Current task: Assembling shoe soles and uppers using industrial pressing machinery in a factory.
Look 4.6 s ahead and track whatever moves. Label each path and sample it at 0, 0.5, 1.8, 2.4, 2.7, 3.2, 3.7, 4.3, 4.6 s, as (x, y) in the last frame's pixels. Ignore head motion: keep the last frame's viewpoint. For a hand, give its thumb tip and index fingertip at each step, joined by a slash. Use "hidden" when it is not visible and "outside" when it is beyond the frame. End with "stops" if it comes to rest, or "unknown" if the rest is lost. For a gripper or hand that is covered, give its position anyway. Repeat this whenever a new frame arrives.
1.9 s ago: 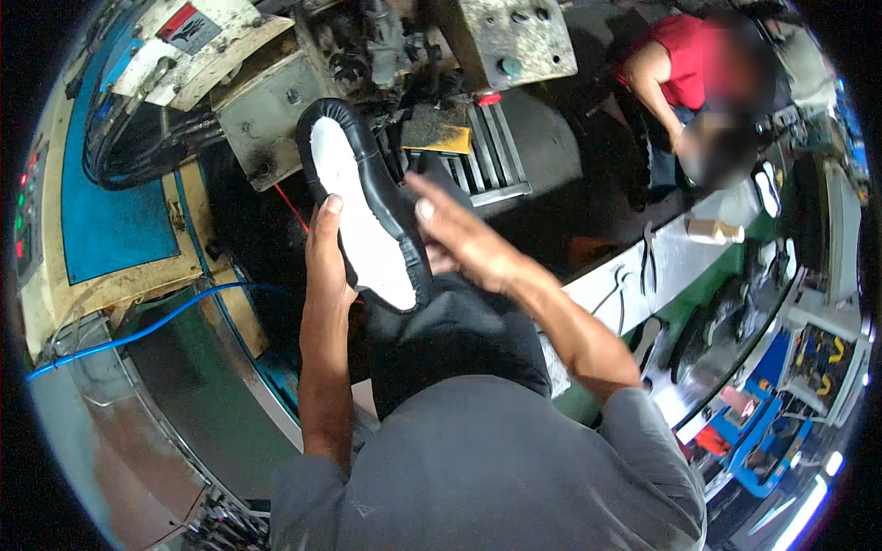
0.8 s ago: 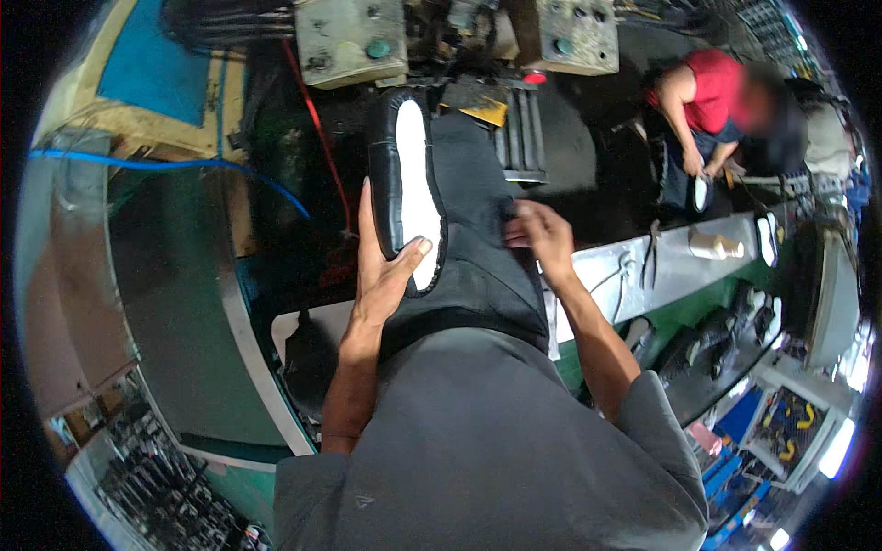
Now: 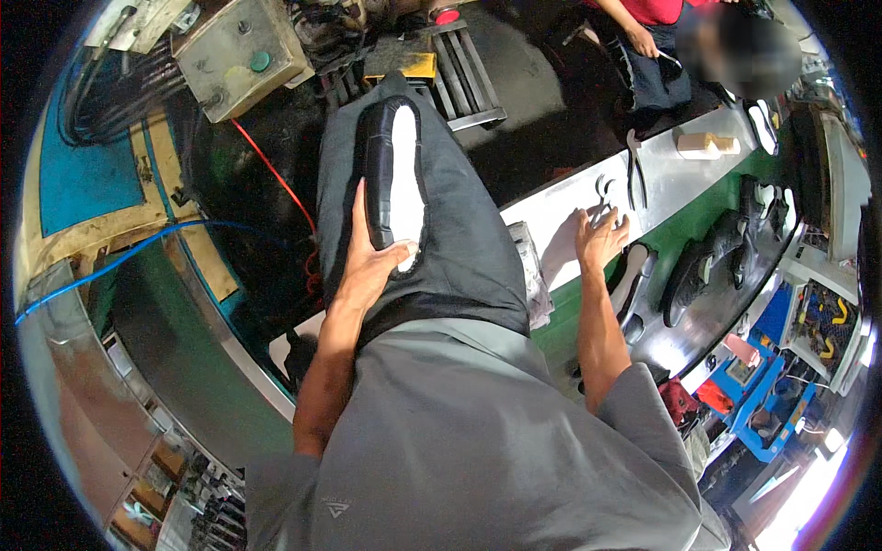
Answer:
black shoe with white insole: (394, 183) (397, 184) (397, 182) (169, 307) (140, 288) stops
black shoe with white insole: (631, 280) (631, 280) (631, 280) (631, 280) (631, 280) (621, 291) (593, 235) (446, 222) (455, 223)
silver metal pliers: (604, 200) (578, 215) (427, 213) (545, 212) (559, 215) (562, 225) stops
left hand: (409, 250)/(368, 181) (408, 250)/(372, 183) (405, 246)/(371, 188) (193, 313)/(166, 315) (179, 243)/(169, 225) (354, 131)/(353, 110) (569, 160)/(573, 112) (405, 150)/(414, 130) (422, 151)/(432, 136)
right hand: (586, 214)/(615, 209) (578, 216)/(567, 220) (449, 233)/(471, 227) (554, 225)/(554, 225) (528, 234)/(552, 224) (588, 320)/(620, 318) (581, 243)/(596, 229) (411, 191)/(432, 136) (441, 175)/(448, 152)

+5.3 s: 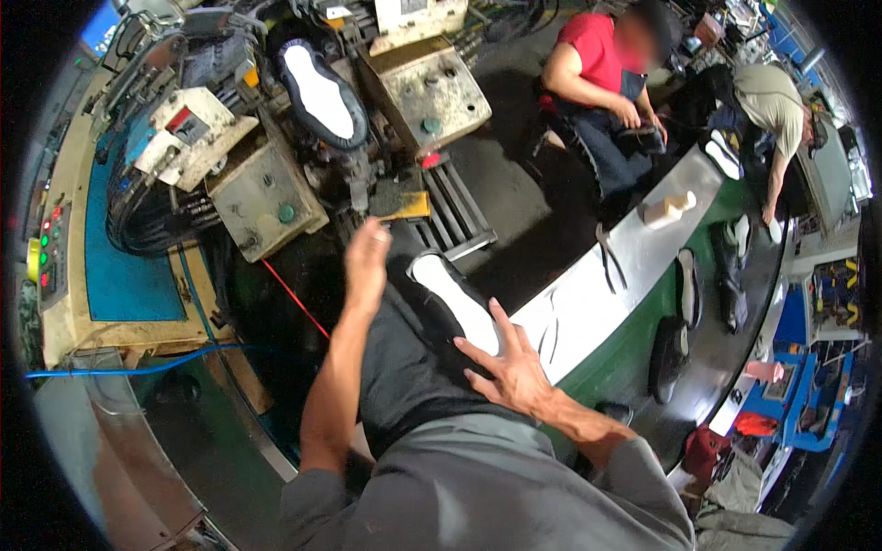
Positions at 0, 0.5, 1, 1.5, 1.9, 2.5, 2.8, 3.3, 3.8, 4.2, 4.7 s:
black shoe with white insole: (321, 94) (295, 103) (279, 290) (315, 294) (319, 249) (298, 235) (324, 264) (262, 405) (182, 391) stops
black shoe with white insole: (452, 306) (351, 55) (288, 66) (275, 56) hidden hidden hidden (359, 156) stops
black shoe with white insole: (615, 415) (615, 415) (615, 415) (615, 415) (615, 415) (615, 415) (615, 415) (615, 415) (615, 415) (615, 415) (598, 387)
left hand: (380, 233)/(378, 221) (283, 111)/(295, 107) (246, 308)/(302, 278) (292, 304)/(336, 291) (295, 264)/(338, 259) (273, 245)/(296, 231) (321, 295)/(306, 254) (266, 405)/(256, 405) (265, 310)/(267, 294) (450, 281)/(457, 267) (526, 299)/(527, 292)
right hand: (472, 376)/(459, 343) (395, 174)/(370, 122) (326, 141)/(312, 100) (299, 141)/(293, 92) (285, 122)/(286, 83) (308, 200)/(324, 163) (352, 265)/(345, 255) (415, 328)/(412, 316) (571, 305)/(572, 290) (573, 497)/(589, 488) (576, 419)/(586, 407)

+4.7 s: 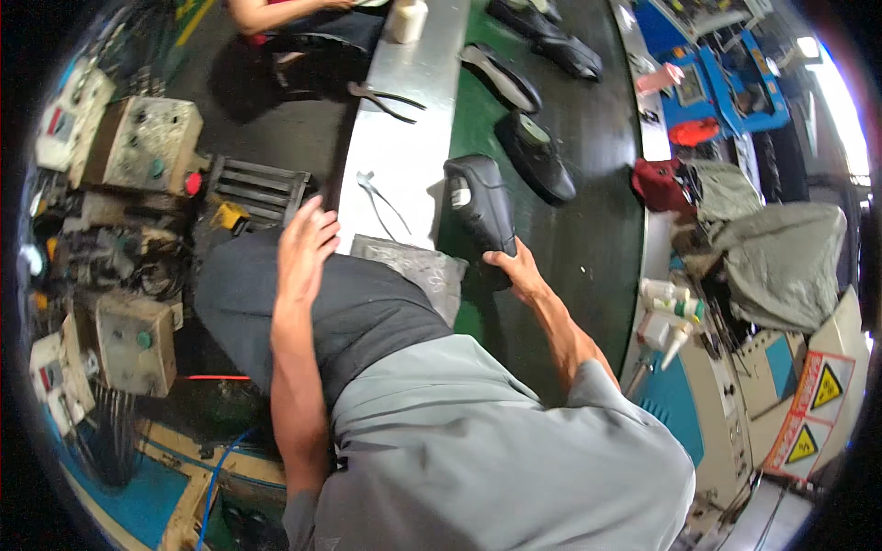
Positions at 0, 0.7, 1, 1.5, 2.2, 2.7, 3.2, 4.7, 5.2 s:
black shoe with white insole: (80, 260) (80, 260) (80, 260) (80, 260) (80, 260) (80, 260) (80, 260) (80, 260) (70, 294)
black shoe with white insole: (481, 214) (260, 340) (260, 337) (260, 331) (259, 324) (283, 304) (289, 303) (240, 278) (55, 248)
left hand: (314, 212)/(322, 202) (216, 337)/(206, 304) (220, 328)/(206, 298) (223, 315)/(210, 292) (230, 315)/(214, 285) (225, 311)/(230, 283) (250, 282)/(243, 271) (202, 280)/(208, 270) (74, 319)/(68, 297)
right hand: (489, 258)/(495, 238) (291, 346)/(256, 293) (249, 351)/(218, 288) (251, 341)/(210, 291) (249, 325)/(213, 269) (248, 287)/(235, 258) (261, 286)/(253, 245) (326, 316)/(283, 302) (126, 280)/(87, 269)

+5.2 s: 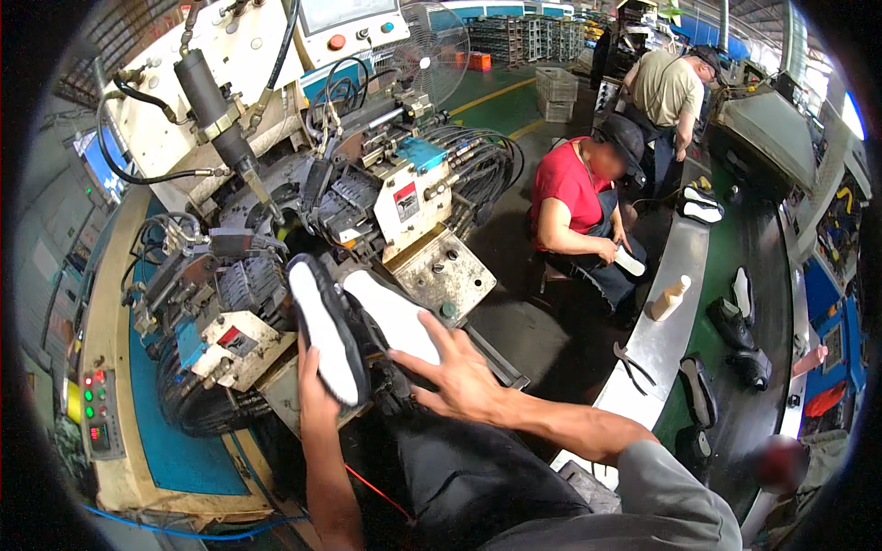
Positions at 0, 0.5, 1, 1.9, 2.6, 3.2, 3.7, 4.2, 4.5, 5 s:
black shoe with white insole: (328, 331) (341, 484) (383, 502) (420, 446) (378, 525) hidden hidden hidden hidden hidden
black shoe with white insole: (391, 320) (348, 290) (347, 301) (305, 247) (356, 321) stops
black shoe with white insole: (693, 452) (693, 452) (693, 452) (693, 452) (693, 452) (693, 452) (684, 477) (657, 454) (580, 476) (499, 503)
left hand: (313, 347)/(312, 321) (326, 513)/(342, 477) (361, 524)/(386, 494) (400, 460)/(405, 441) (366, 537)/(368, 527) (333, 489)/(326, 477) (468, 456)/(465, 444) (598, 457)/(583, 427) (535, 452)/(525, 431) (461, 488)/(456, 465)
right hand: (421, 392)/(393, 354) (361, 351)/(346, 316) (360, 359)/(340, 324) (310, 300)/(297, 264) (481, 398)/(463, 381) (569, 445)/(565, 434) (675, 493)/(694, 477) (652, 451)/(628, 448) (542, 459)/(547, 437) (531, 469)/(521, 473)

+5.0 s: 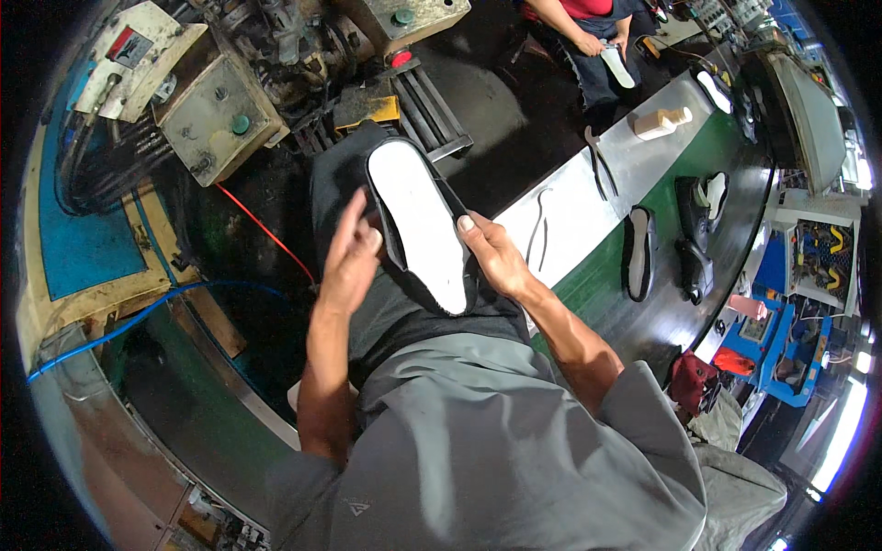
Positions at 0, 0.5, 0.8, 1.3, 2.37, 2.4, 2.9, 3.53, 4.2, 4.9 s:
black shoe with white insole: (283, 7) (283, 7) (283, 7) (283, 7) (283, 7) (283, 7) (283, 7) (283, 7) outside (264, 218)
black shoe with white insole: (419, 227) (419, 226) (418, 223) (423, 213) (451, 231) (451, 231) (441, 215) (436, 200) outside outside
left hand: (369, 229)/(369, 198) (377, 178)/(385, 146) (377, 182)/(374, 153) (381, 198)/(389, 158) (413, 189)/(407, 170) (416, 191)/(408, 171) (423, 259)/(407, 216) (376, 160)/(381, 147) outside (241, 256)/(251, 217)
right hand: (465, 221)/(448, 228) (382, 203)/(388, 158) (382, 210)/(389, 156) (408, 215)/(408, 143) (422, 188)/(429, 154) (424, 190)/(432, 155) (448, 306)/(431, 247) (457, 290)/(434, 254) (418, 116)/(408, 52) (282, 34)/outside

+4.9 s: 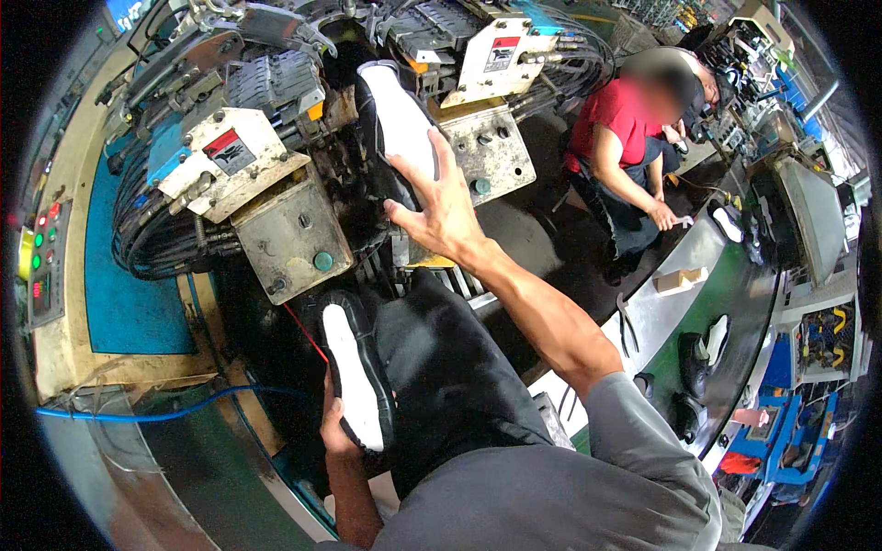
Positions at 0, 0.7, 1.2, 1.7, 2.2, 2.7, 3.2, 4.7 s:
black shoe with white insole: (354, 371) (410, 369) (406, 324) (398, 341) (367, 413) hidden hidden hidden
black shoe with white insole: (400, 134) (371, 92) (354, 49) hidden hidden hidden hidden hidden
black shoe with white insole: (644, 387) hidden hidden hidden hidden hidden (618, 417) (488, 418)
left hand: (331, 399)/(334, 360) (393, 383)/(388, 353) (388, 338)/(384, 317) (383, 363)/(379, 328) (366, 431)/(345, 398) (240, 404)/(228, 388) (474, 357)/(479, 344) (452, 369)/(454, 350)
right hand: (391, 209)/(392, 157) (353, 162)/(350, 112) (329, 115)/(337, 74) (380, 209)/(384, 163) (398, 409)/(391, 395) (456, 404)/(447, 391) (617, 441)/(644, 431) (463, 396)/(470, 355)

